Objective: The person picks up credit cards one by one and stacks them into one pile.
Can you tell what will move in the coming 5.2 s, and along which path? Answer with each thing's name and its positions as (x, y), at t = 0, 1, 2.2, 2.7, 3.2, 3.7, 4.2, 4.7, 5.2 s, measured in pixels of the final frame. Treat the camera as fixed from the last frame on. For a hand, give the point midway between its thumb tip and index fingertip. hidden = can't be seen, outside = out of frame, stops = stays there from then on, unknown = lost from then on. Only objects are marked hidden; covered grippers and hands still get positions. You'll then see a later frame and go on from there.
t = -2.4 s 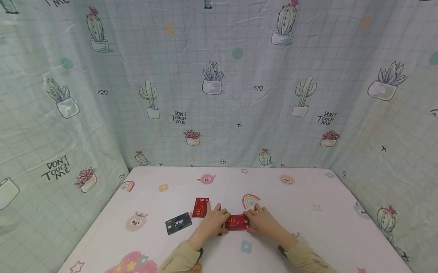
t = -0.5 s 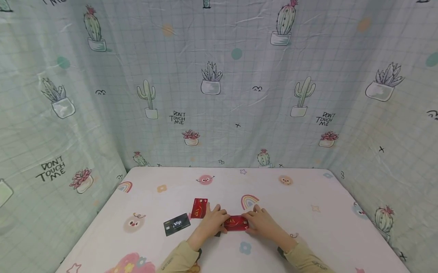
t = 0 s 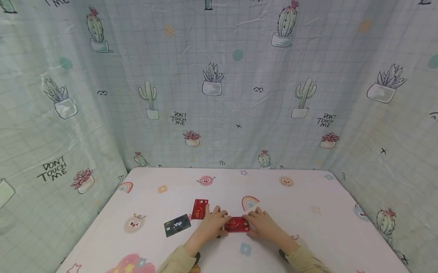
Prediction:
left hand: (229, 226) (219, 229) (208, 238) (208, 240) (204, 242) (203, 238) stops
right hand: (243, 227) (242, 228) (226, 227) (219, 226) (211, 230) stops

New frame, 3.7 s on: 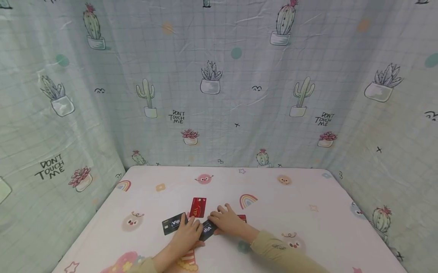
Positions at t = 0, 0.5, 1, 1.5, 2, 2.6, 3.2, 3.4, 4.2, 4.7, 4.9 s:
black VIP card: (207, 229) (208, 229) (208, 229) (209, 229) (209, 229) (212, 229) (217, 231) (219, 230) (228, 229) (232, 227) (233, 225)
left hand: (201, 236) (202, 235) (203, 235) (203, 234) (203, 236) (203, 235) (209, 236) (211, 236) (220, 232) (223, 229) (224, 227)
right hand: (209, 227) (209, 228) (210, 227) (208, 226) (210, 227) (213, 228) (219, 229) (222, 229) (231, 229) (237, 227) (238, 225)

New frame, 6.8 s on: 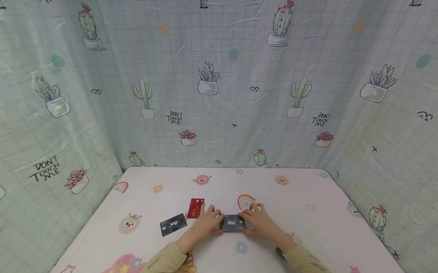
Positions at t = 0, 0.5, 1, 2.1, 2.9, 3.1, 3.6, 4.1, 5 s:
left hand: (222, 225) (223, 225) (223, 224) (223, 226) (223, 225) (221, 221) (205, 206) (195, 200) (197, 213)
right hand: (239, 224) (240, 224) (240, 224) (240, 224) (239, 223) (237, 223) (230, 213) (212, 202) (203, 207)

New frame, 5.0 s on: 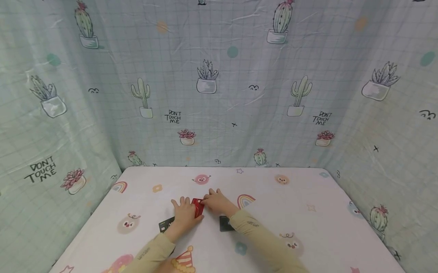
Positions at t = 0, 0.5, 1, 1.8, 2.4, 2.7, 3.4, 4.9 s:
red VIP card: (196, 208) (198, 209) (198, 210) (198, 212) (198, 212) (198, 212) (199, 211) (214, 216)
left hand: (196, 213) (196, 213) (192, 216) (193, 215) (193, 215) (192, 215) (193, 213) (207, 218)
right hand: (202, 207) (203, 208) (202, 210) (201, 211) (202, 210) (201, 211) (203, 211) (216, 217)

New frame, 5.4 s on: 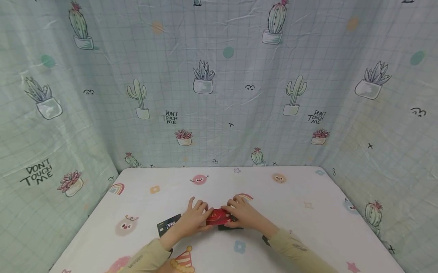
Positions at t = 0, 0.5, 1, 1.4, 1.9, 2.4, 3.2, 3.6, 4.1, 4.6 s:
red VIP card: (218, 217) (225, 217) (230, 219) stops
left hand: (212, 219) (217, 220) (221, 222) (223, 222) (223, 224) stops
right hand: (222, 218) (228, 219) (233, 220) (236, 220) stops

